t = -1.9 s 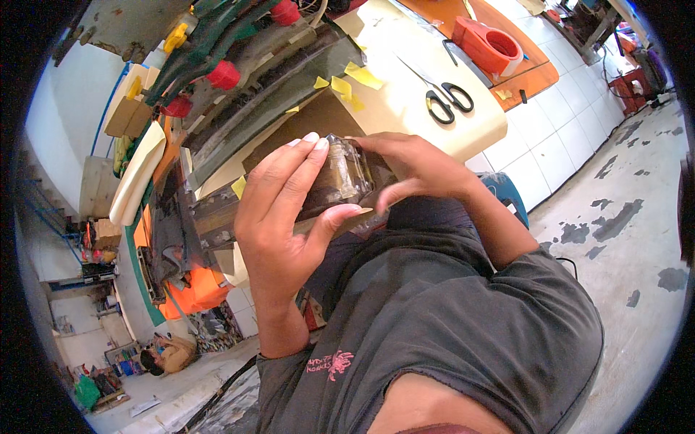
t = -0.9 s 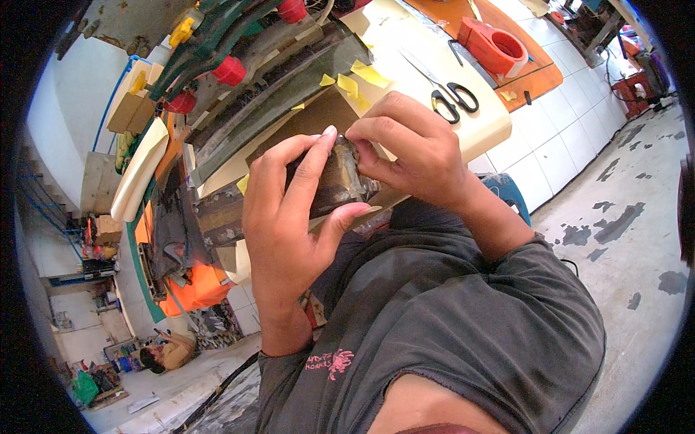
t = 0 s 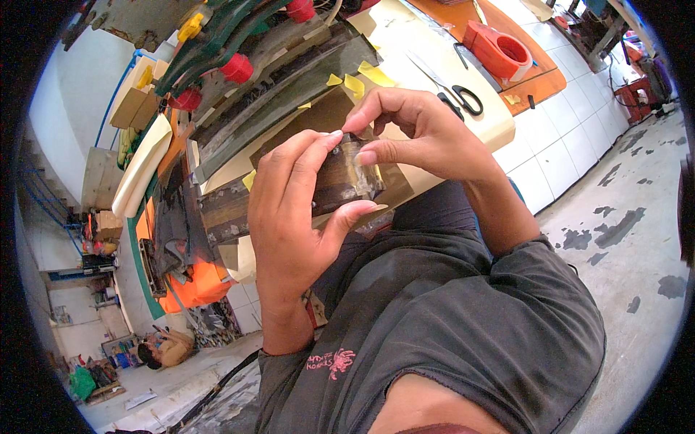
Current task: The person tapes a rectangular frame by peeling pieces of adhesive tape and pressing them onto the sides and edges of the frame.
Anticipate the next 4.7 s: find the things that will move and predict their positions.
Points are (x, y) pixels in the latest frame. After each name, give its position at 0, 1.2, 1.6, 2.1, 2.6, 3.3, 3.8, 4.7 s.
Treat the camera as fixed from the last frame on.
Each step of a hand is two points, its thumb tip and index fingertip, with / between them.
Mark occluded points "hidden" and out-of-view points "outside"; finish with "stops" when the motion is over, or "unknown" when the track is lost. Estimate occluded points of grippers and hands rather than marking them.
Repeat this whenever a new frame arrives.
dark taped rectangular frame: (320, 187) (252, 188) (268, 177) (273, 176) (273, 177) (273, 174) (269, 183) (234, 239)
yellow adhesive tape strip: (249, 179) (261, 154) (280, 140) (286, 135) (285, 136) (288, 135) (284, 147) (283, 196)
left hand: (373, 203)/(333, 135) (368, 167)/(337, 107) (376, 161)/(339, 116) (380, 163)/(342, 128) (381, 166)/(341, 127) (380, 166)/(344, 118) (384, 179)/(350, 110) (193, 329)/(137, 272)
right hand: (360, 159)/(352, 135) (383, 190)/(375, 135) (391, 186)/(383, 137) (395, 182)/(385, 134) (397, 185)/(384, 137) (402, 187)/(391, 141) (401, 181)/(391, 135) (309, 230)/(274, 156)

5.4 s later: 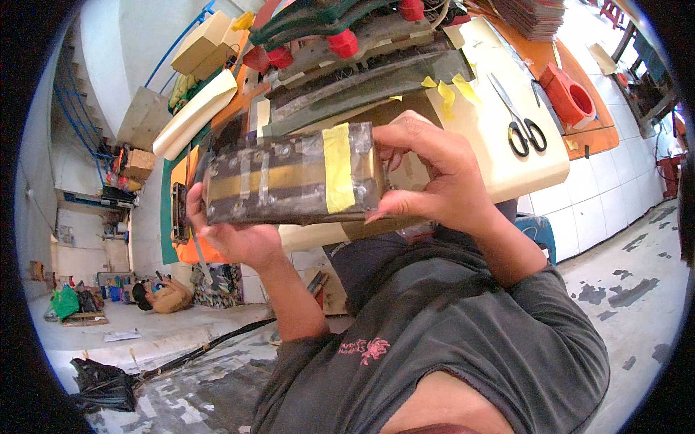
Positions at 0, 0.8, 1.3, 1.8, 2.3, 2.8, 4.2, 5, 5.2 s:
dark taped rectangular frame: (293, 179) (354, 196) (360, 188) (346, 127) (361, 134) (369, 132) (363, 127) (373, 137) (375, 136)
yellow adhesive tape strip: (338, 168) hidden hidden (391, 72) (418, 104) (422, 111) (412, 116) stops
left hand: (195, 237)/(192, 189) (239, 176)/(265, 152) (243, 156)/(270, 136) (242, 148)/(248, 117) (258, 170)/(255, 129) (351, 183)/(330, 155) (389, 160)/(375, 137) (389, 169)/(367, 144) (387, 167)/(366, 143)
right hand: (369, 216)/(365, 140) (387, 136)/(381, 121) (398, 103)/(391, 107) (417, 109)/(407, 61) (438, 155)/(431, 87) (442, 163)/(434, 94) (462, 158)/(438, 133) (431, 151)/(424, 133) (428, 148)/(426, 133)

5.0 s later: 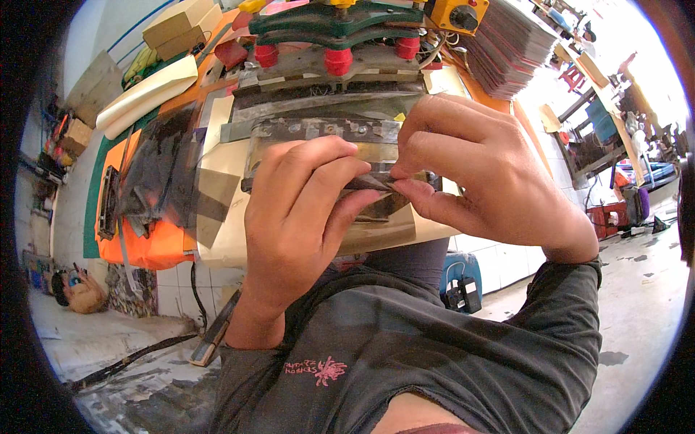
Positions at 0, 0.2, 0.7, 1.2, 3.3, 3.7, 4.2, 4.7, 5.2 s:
yellow adhesive tape strip: (407, 150) (408, 150) (409, 151) (407, 150) (411, 153) (406, 146) (409, 141) (426, 117) (506, 101)
left hand: (368, 195)/(357, 166) (367, 192)/(359, 166) (366, 188)/(359, 166) (366, 186)/(359, 164) (367, 193)/(358, 172) (372, 197)/(357, 149) (377, 196)/(361, 116) stops
right hand: (416, 184)/(418, 166) (413, 181)/(419, 167) (443, 184)/(436, 167) (442, 188)/(434, 169) (425, 173)/(426, 148) (423, 161)/(430, 149) (423, 146)/(434, 146) (452, 101)/(452, 115) (536, 92)/(521, 100)

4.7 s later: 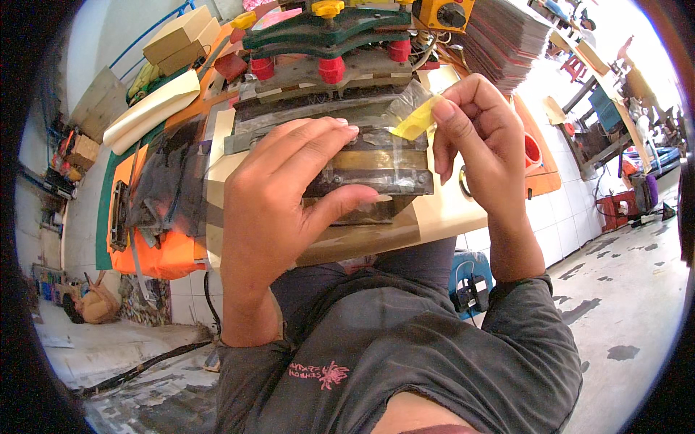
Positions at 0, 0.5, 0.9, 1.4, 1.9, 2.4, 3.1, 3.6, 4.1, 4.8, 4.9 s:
dark taped rectangular frame: (347, 168) (352, 169) (365, 169) (367, 169) (367, 169) (366, 169) (355, 164) (349, 159) (355, 159) stops
yellow adhesive tape strip: (416, 118) (499, 96) (476, 131) (450, 120) (451, 121) (454, 123) hidden hidden hidden hidden hidden
left hand: (371, 201)/(351, 128) (368, 195)/(351, 124) (369, 196)/(343, 117) (362, 192)/(345, 119) (363, 193)/(345, 121) (371, 197)/(340, 120) (361, 201)/(362, 111) (374, 198)/(367, 115) (387, 197)/(376, 114) (380, 193)/(369, 113) (378, 192)/(367, 111)
right hand: (440, 101)/(442, 114) (527, 84)/(514, 93) (492, 123)/(486, 126) (454, 109)/(459, 108) (435, 118)/(438, 111) (453, 128)/(439, 97) (388, 201)/(386, 151) (368, 186)/(374, 118) (363, 177)/(394, 129) (363, 184)/(384, 124) (372, 196)/(385, 115)

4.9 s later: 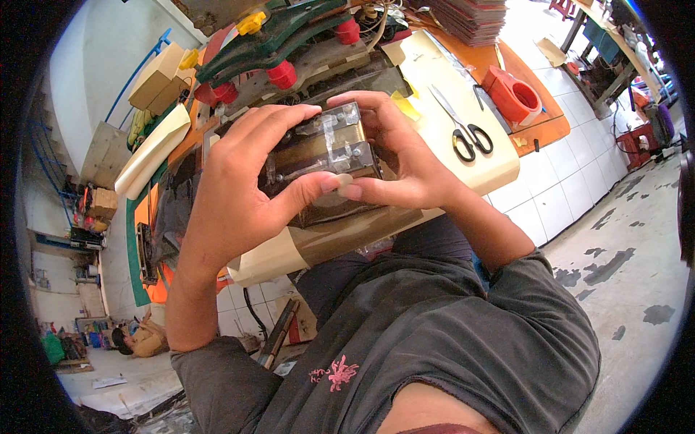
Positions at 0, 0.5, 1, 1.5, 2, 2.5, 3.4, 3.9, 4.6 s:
dark taped rectangular frame: (315, 157) (313, 164) (317, 164) (315, 161) (315, 163) (301, 172) (291, 176) (292, 158) (321, 154)
left hand: (337, 188)/(310, 110) (340, 196)/(317, 116) (341, 192)/(318, 116) (335, 179)/(312, 112) (326, 148)/(302, 97) (264, 130)/(252, 99) (243, 134)/(242, 106) (306, 153)/(280, 101) (348, 147)/(325, 96)
right hand: (342, 190)/(337, 106) (351, 182)/(347, 103) (353, 176)/(348, 101) (342, 185)/(342, 115) (324, 148)/(342, 112) (305, 120)/(306, 93) (285, 116)/(291, 98) (324, 137)/(321, 99) (377, 150)/(352, 87)

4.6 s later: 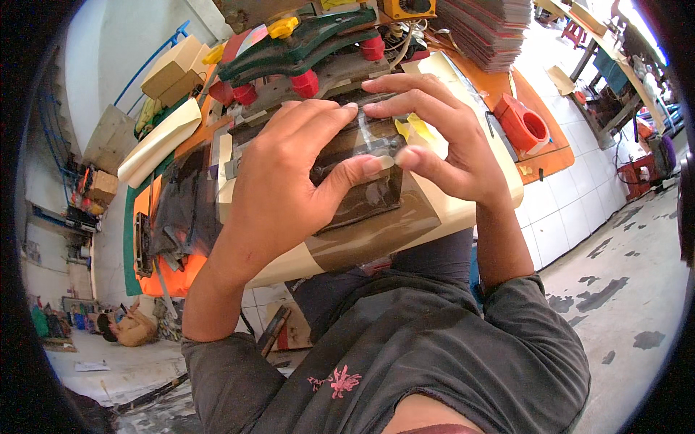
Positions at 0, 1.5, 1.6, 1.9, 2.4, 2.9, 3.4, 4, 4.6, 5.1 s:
dark taped rectangular frame: (342, 168) (357, 172) (359, 172) (359, 170) (358, 170) (358, 169) (357, 171) (358, 170) (356, 170) (352, 169)
yellow adhesive tape strip: hidden hidden hidden hidden (452, 104) (462, 106) (442, 121) (442, 122) (472, 90) (444, 78)
small yellow tape scrap: hidden (421, 117) (421, 117) (421, 117) (421, 117) (421, 117) (421, 117) (421, 117) (448, 96) (408, 88)
right hand: (399, 170)/(378, 105) (447, 110)/(446, 104) (448, 113)/(449, 106) (432, 133)/(438, 116) (457, 117)/(455, 117) (465, 117)/(467, 119) (447, 129)/(447, 131) (448, 128)/(446, 134) (478, 106)/(475, 101) (451, 102)/(448, 93)

